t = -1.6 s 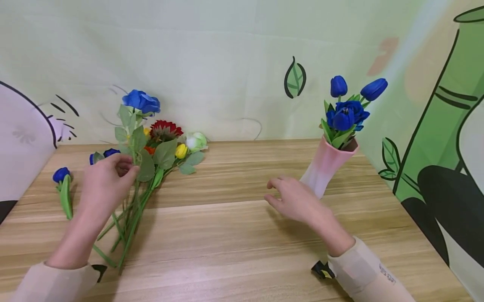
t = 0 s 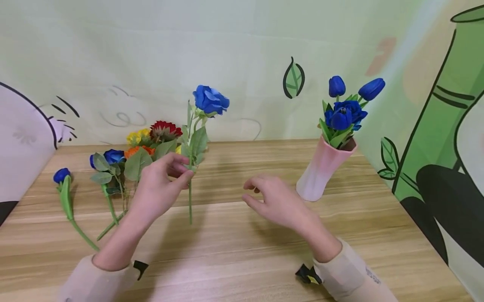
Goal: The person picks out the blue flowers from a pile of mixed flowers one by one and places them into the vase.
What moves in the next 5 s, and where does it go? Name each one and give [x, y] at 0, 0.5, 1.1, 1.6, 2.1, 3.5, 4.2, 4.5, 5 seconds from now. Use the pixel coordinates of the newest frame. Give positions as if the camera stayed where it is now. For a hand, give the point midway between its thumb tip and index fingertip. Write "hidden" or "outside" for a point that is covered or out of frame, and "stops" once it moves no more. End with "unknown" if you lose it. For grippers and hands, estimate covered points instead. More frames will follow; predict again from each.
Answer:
light blue rose: [210, 101] [229, 105] [232, 108] [229, 108] [227, 113] [217, 110] [209, 106] [205, 103] [197, 103]
left hand: [193, 167] [211, 172] [222, 178] [223, 177] [224, 175] [221, 181] stops
right hand: [240, 190] [230, 190] [221, 193] [224, 195] [225, 191] [240, 181] [254, 167] [257, 161] [262, 152]

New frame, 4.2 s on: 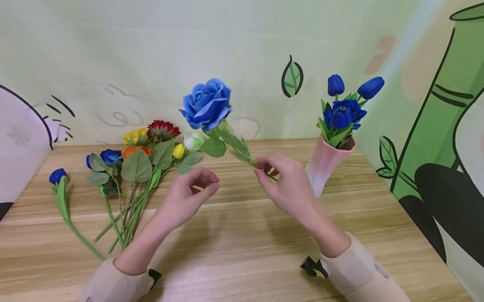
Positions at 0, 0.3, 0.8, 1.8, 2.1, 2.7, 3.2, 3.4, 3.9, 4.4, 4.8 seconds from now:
light blue rose: [207, 106] [202, 103] [195, 102] [187, 130] [201, 118] [222, 98] [250, 85] [275, 79] [328, 57] [313, 82] [328, 83]
right hand: [252, 166] [256, 160] [261, 152] [272, 143] [278, 139] [290, 133] [297, 131] [303, 130] [315, 133] [314, 137] [317, 138]

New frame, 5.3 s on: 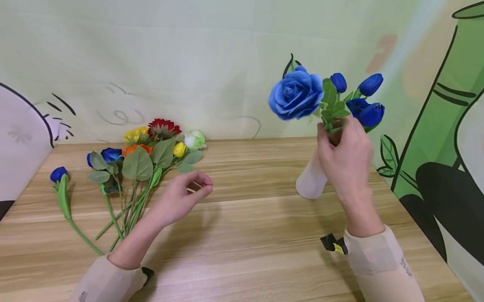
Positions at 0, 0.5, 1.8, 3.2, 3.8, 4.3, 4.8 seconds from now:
light blue rose: [296, 95] [345, 85] [331, 114] [317, 115] [320, 119] stops
right hand: [317, 126] [322, 136] [323, 134] [319, 136] [330, 128] [312, 135] [264, 164]

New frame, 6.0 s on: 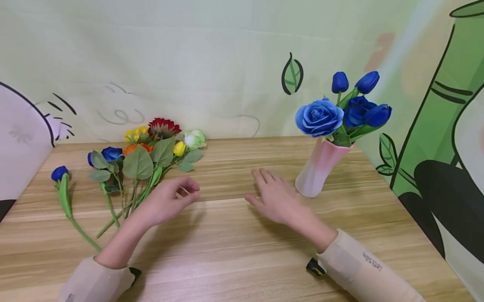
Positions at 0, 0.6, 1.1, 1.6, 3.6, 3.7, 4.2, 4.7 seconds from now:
blue tulip: [91, 159] [91, 159] [91, 159] [91, 159] [103, 132] [99, 125] [102, 108] [117, 100]
left hand: [200, 189] [194, 186] [176, 181] [142, 175] [106, 182] [106, 180] [105, 170] [117, 165]

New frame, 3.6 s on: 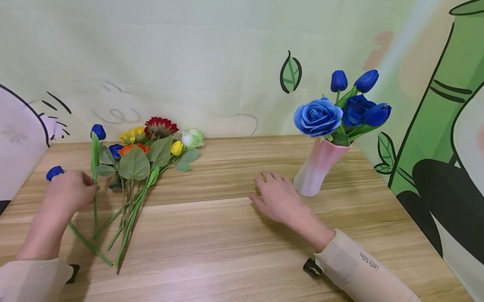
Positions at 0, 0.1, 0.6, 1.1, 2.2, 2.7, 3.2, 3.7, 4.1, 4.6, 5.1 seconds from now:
blue tulip: [98, 132] [94, 124] [97, 107] [112, 99] [159, 93] [187, 100] [208, 102] [223, 106] [227, 108] [221, 110] [212, 111]
left hand: [103, 183] [102, 181] [101, 171] [113, 165] [149, 162] [167, 166] [188, 169] [207, 174] [219, 179] [224, 183] [224, 178]

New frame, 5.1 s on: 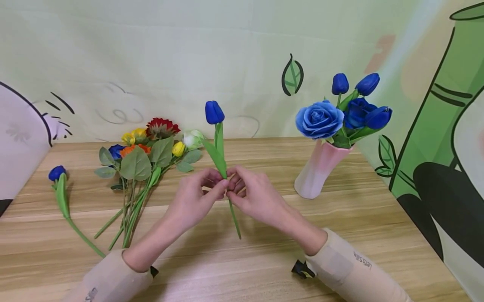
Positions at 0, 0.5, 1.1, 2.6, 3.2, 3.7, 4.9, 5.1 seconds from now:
blue tulip: [214, 112] [211, 117] [199, 124] [201, 143] [189, 165] [190, 169] [301, 67] [318, 65]
left hand: [226, 179] [224, 176] [226, 178] [200, 186] stops
right hand: [225, 184] [223, 184] [230, 180] [258, 167] [261, 162] [266, 158] [316, 126] [320, 127]

